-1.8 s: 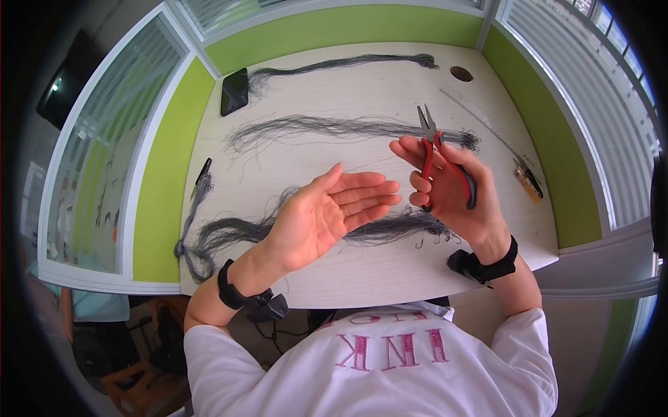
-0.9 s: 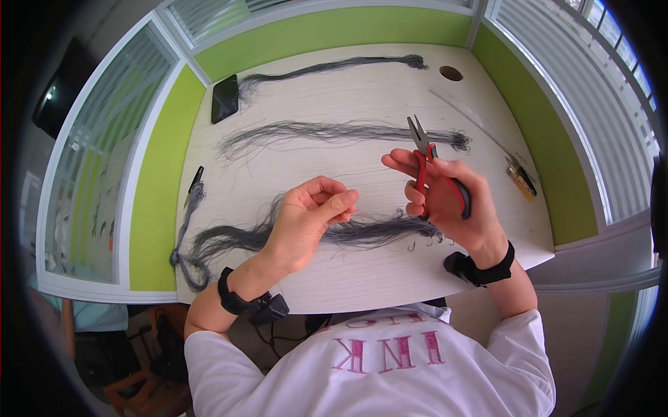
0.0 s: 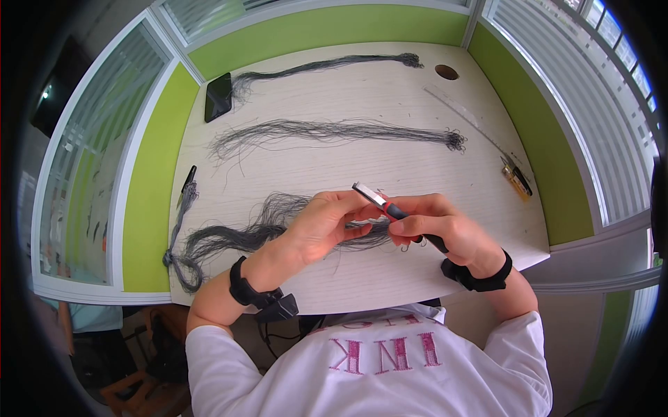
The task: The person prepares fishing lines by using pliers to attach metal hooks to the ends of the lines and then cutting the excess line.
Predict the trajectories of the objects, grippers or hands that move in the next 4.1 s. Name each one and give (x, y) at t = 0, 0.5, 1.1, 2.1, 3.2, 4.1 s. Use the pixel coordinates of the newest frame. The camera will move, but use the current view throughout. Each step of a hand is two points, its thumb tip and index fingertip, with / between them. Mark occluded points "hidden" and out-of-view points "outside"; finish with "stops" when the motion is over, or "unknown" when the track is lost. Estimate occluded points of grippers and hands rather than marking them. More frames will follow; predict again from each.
red and black pliers: (394, 211) (418, 209) (410, 205) (435, 169) (408, 174) (443, 165)
single fishing line with hook: hidden (364, 190) (362, 199) (377, 200) (363, 195) (367, 219)
left hand: (369, 193)/(379, 201) (360, 194)/(365, 192) (357, 203)/(359, 199) (350, 297)/(333, 326) (352, 207)/(322, 247) (365, 219)/(333, 254)
right hand: (394, 227)/(372, 220) (417, 232)/(414, 204) (415, 218)/(418, 200) (430, 180)/(439, 163) (411, 186)/(417, 169) (443, 178)/(432, 182)

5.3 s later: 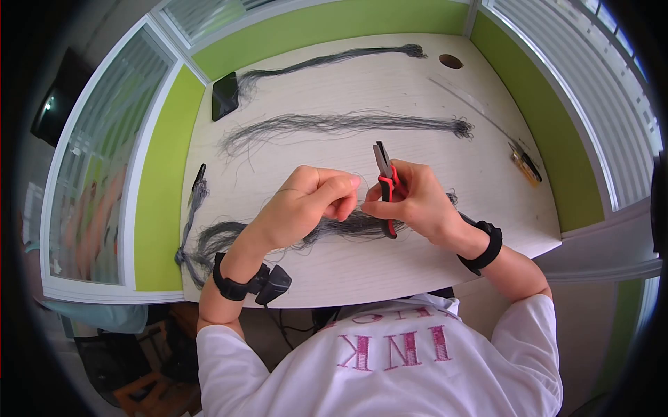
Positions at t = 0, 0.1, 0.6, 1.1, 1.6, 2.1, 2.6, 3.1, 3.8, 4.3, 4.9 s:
red and black pliers: (388, 185) (389, 187) (396, 206) (426, 217) (428, 209) (418, 203) (471, 152) (473, 109) (470, 147) (472, 194) (479, 233)
single fishing line with hook: (357, 180) (350, 182) (344, 207) (364, 206) (366, 207) (384, 244) (395, 242) (346, 124) hidden hidden hidden
left hand: (357, 180)/(340, 218) (350, 183)/(337, 213) (346, 216)/(354, 218) (341, 196)/(366, 216) (345, 196)/(369, 209) (392, 253)/(393, 241) (324, 219)/(341, 201) (226, 132)/(233, 154) (261, 133)/(258, 124) (380, 223)/(379, 216) (387, 242)/(387, 234)
right hand: (367, 209)/(382, 198) (370, 211)/(382, 201) (393, 231)/(406, 218) (420, 247)/(428, 231) (422, 239)/(432, 225) (414, 237)/(425, 219) (465, 173)/(479, 162) (477, 125)/(480, 109) (468, 164)/(479, 148) (477, 207)/(471, 188) (489, 239)/(489, 227)

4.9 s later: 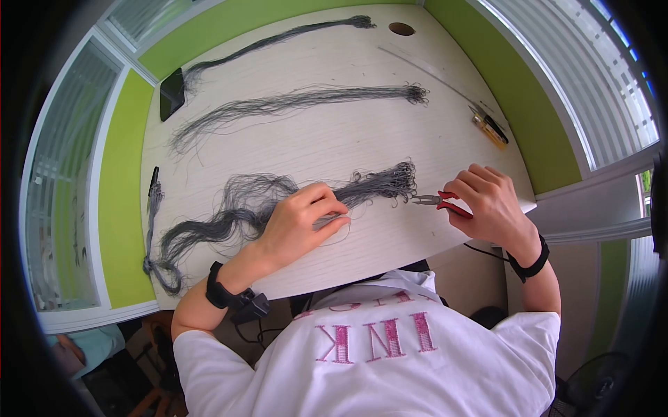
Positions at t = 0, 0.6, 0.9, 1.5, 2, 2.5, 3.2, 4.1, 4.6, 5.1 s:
red and black pliers: (443, 202) (451, 205) (429, 192) (440, 189) (431, 192) (432, 194) (427, 171) (385, 168) stops
single fishing line with hook: (360, 208) (366, 208) (362, 203) (390, 191) (390, 188) (389, 190) (354, 176) (335, 166) stops
left hand: (343, 222)/(342, 212) (338, 208)/(341, 201) (358, 201)/(368, 187) (389, 191)/(388, 186) (390, 187)/(387, 185) (387, 189)/(386, 185) (348, 169)/(351, 175) (329, 166)/(327, 170) (328, 162)/(326, 166) (326, 160)/(324, 165)
right hand: (455, 208)/(454, 195) (460, 210)/(455, 195) (438, 206)/(431, 189) (442, 207)/(434, 191) (440, 206)/(434, 187) (441, 207)/(434, 191) (436, 185)/(433, 163) (394, 182)/(389, 157) stops

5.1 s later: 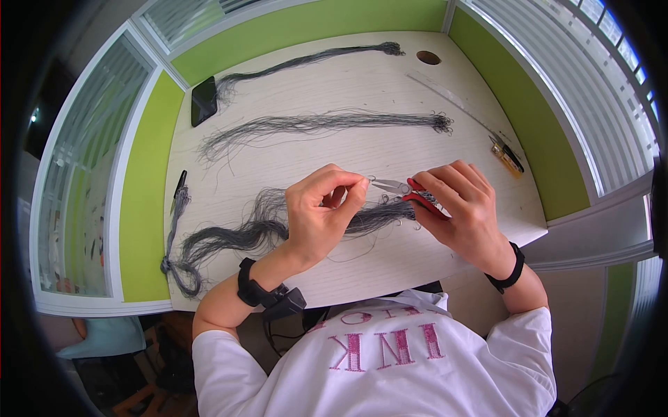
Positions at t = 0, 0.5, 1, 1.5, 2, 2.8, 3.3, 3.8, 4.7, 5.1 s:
red and black pliers: (411, 192) (412, 190) (423, 177) (422, 172) (427, 148) (414, 156) (411, 180) (414, 162) (402, 160) (486, 114)
single fishing line with hook: (367, 186) (369, 186) (377, 180) (313, 186) (375, 199) (355, 212) (307, 178) (366, 186) (363, 185) (405, 174)
left hand: (365, 181)/(362, 186) (368, 184)/(365, 189) (381, 195)/(374, 199) (73, 334)/(200, 364) (351, 255)/(336, 295) (334, 254)/(331, 325) (192, 258)/(211, 161) (348, 202)/(328, 244) (354, 202)/(332, 240) (365, 238)/(344, 271)
right hand: (420, 208)/(419, 180) (418, 207)/(418, 179) (425, 194)/(428, 168) (425, 188)/(424, 166) (427, 161)/(428, 141) (404, 162)/(420, 158) (404, 189)/(419, 181) (409, 172)/(420, 162) (395, 168)/(406, 160) (473, 109)/(484, 115)

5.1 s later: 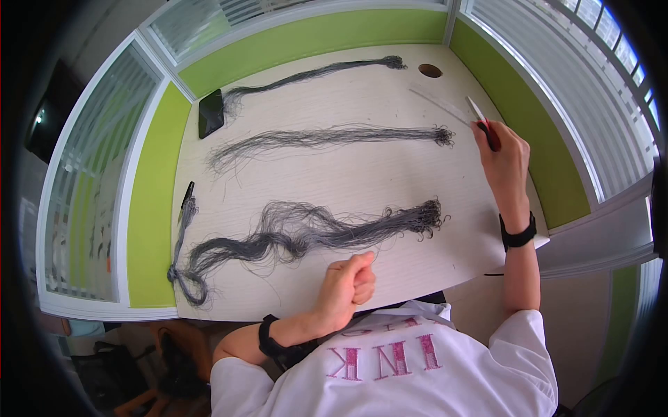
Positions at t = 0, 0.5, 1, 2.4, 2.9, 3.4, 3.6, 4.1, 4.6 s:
red and black pliers: (485, 126) (424, 179) (410, 186) (457, 111) (452, 159) (453, 188) (459, 217) (446, 239) (507, 200)
single fishing line with hook: (407, 188) (375, 226) (348, 207) (341, 137) hidden hidden hidden hidden hidden
single fishing line with hook: hidden hidden hidden hidden hidden hidden hidden (371, 253) (409, 223)
left hand: (368, 249)/(348, 281) (373, 226)/(336, 266) (350, 193)/(354, 199) (233, 135)/(233, 146) (272, 138)/(296, 144) (323, 183)/(319, 183) (335, 204)/(332, 204) (351, 228)/(350, 225) (371, 234)/(372, 230)
right hand: (472, 122)/(484, 128) (412, 214)/(411, 198) (401, 220)/(404, 208) (451, 123)/(457, 123) (447, 169)/(452, 169) (447, 202)/(454, 191) (457, 229)/(463, 215) (451, 247)/(460, 240) (514, 208)/(517, 199)

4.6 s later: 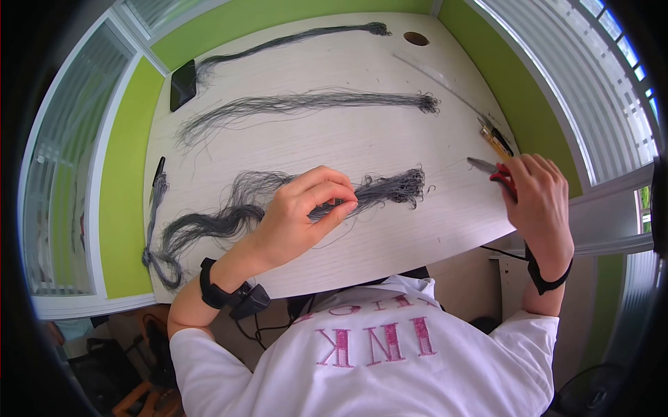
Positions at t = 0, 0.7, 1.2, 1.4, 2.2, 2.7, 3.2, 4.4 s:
red and black pliers: (499, 173) (386, 164) (367, 164) (376, 151) (357, 164) (355, 164) (374, 141) (411, 133)
single fishing line with hook: (391, 193) (332, 186) (324, 183) (316, 172) (306, 167) (307, 167) (316, 160) (282, 159)
left hand: (349, 205)/(351, 200) (321, 170)/(331, 167) (320, 179)/(323, 177) (312, 169)/(314, 166) (299, 169)/(301, 161) (301, 168)/(302, 160) (315, 177)/(316, 176) (158, 153)/(220, 117)
right hand: (506, 181)/(510, 172) (400, 158)/(404, 148) (380, 156)/(384, 149) (385, 156)/(385, 143) (365, 173)/(362, 154) (365, 171)/(364, 154) (376, 149)/(383, 134) (405, 142)/(418, 130)

